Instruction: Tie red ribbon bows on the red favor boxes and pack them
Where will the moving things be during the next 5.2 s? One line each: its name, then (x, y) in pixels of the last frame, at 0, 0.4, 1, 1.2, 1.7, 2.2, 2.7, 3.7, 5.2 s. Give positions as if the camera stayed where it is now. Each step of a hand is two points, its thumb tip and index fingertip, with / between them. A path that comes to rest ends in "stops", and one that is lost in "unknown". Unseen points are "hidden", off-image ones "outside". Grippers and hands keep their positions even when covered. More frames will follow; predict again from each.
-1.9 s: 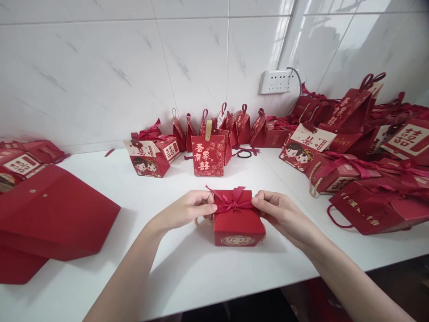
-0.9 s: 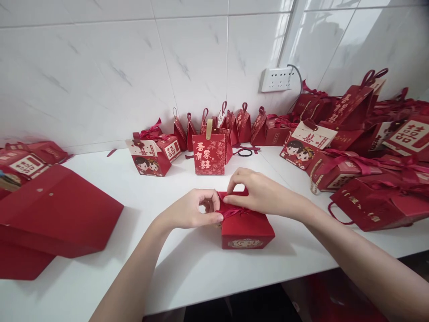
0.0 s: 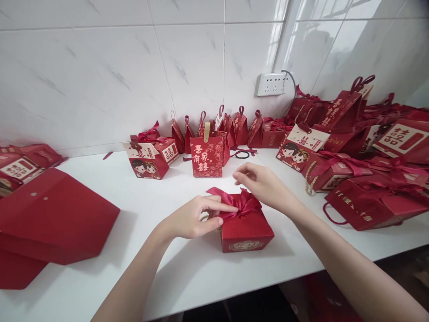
red favor box with ribbon bow and gold rope handles: (245, 224) (245, 225) (245, 226) (243, 225) (234, 213) (237, 214) (235, 213) (327, 265) hidden
left hand: (223, 221)/(239, 212) (223, 222)/(227, 215) (224, 220)/(205, 217) (224, 219)/(211, 211) (202, 183)/(199, 178) (219, 203)/(220, 187) (222, 200)/(218, 203) (251, 260)/(239, 264) unknown
right hand: (235, 176)/(238, 184) (250, 200)/(266, 216) (261, 201)/(269, 215) (262, 204)/(266, 216) (283, 237)/(280, 268) (265, 224)/(255, 210) (235, 240)/(255, 189) (336, 286)/(359, 227) unknown

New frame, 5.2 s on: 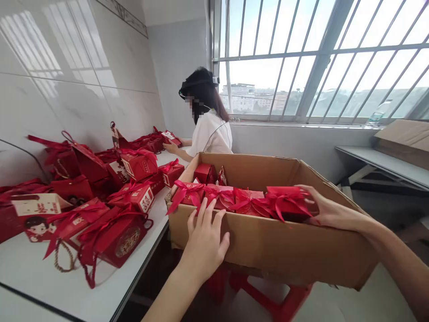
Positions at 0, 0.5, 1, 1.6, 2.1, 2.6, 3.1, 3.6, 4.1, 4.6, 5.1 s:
red favor box with ribbon bow and gold rope handles: (290, 204) (293, 217) (211, 276) stops
left hand: (221, 231)/(224, 211) (219, 253)/(225, 233) outside unknown
right hand: (300, 199)/(291, 184) (322, 221)/(290, 207) (215, 223)/(204, 207) unknown

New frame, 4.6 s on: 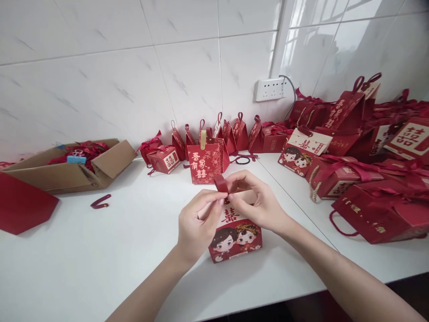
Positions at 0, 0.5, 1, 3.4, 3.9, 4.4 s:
red and cream cartoon couple box with strap loop: (234, 229) (231, 233) (229, 232) (230, 182) hidden hidden
left hand: (220, 200)/(229, 197) (220, 203)/(226, 199) (218, 199)/(217, 192) (218, 193)/(212, 181) unknown
right hand: (231, 196)/(227, 187) (233, 202)/(225, 192) (229, 198)/(227, 182) (257, 162)/(252, 165) unknown

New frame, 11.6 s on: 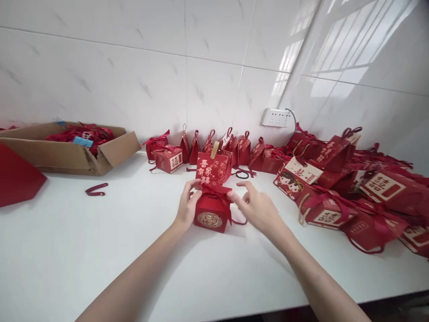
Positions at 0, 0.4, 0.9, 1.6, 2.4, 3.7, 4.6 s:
red favor box with ribbon and red rope handles: (213, 209) (214, 202) (215, 203) (228, 208) (230, 209) (234, 254) (225, 247)
left hand: (199, 187)/(201, 180) (206, 193)/(199, 196) (205, 197)/(192, 205) (192, 187)/(180, 195) (151, 159)/(143, 174) (171, 143)/(172, 133) (208, 211)/(209, 219)
right hand: (226, 193)/(234, 187) (225, 205)/(226, 212) (225, 213)/(232, 221) (260, 187)/(267, 196) (287, 169)/(292, 184) (289, 152)/(277, 145) (218, 211)/(216, 218)

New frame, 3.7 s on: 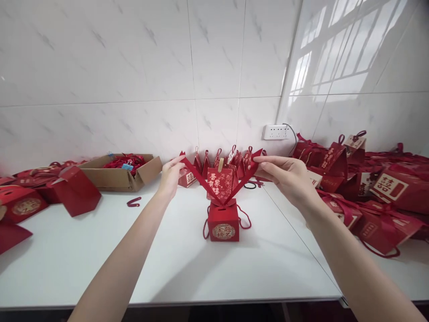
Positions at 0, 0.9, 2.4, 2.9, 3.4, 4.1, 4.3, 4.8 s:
red favor box with ribbon and red rope handles: (223, 222) (224, 231) (223, 235) (225, 236) (222, 240) (219, 241) (225, 239) (232, 228)
left hand: (187, 163)/(188, 156) (217, 213)/(218, 220) (221, 218)/(219, 218) (225, 212)/(223, 215) (210, 187)/(204, 192) (212, 152)/(216, 156) (218, 156)/(219, 165) (233, 167)/(230, 181)
right hand: (259, 163)/(254, 159) (225, 214)/(223, 219) (229, 215)/(227, 218) (234, 217)/(228, 216) (236, 198)/(241, 207) (228, 165)/(230, 170) (237, 157)/(239, 163) (225, 155)/(231, 159)

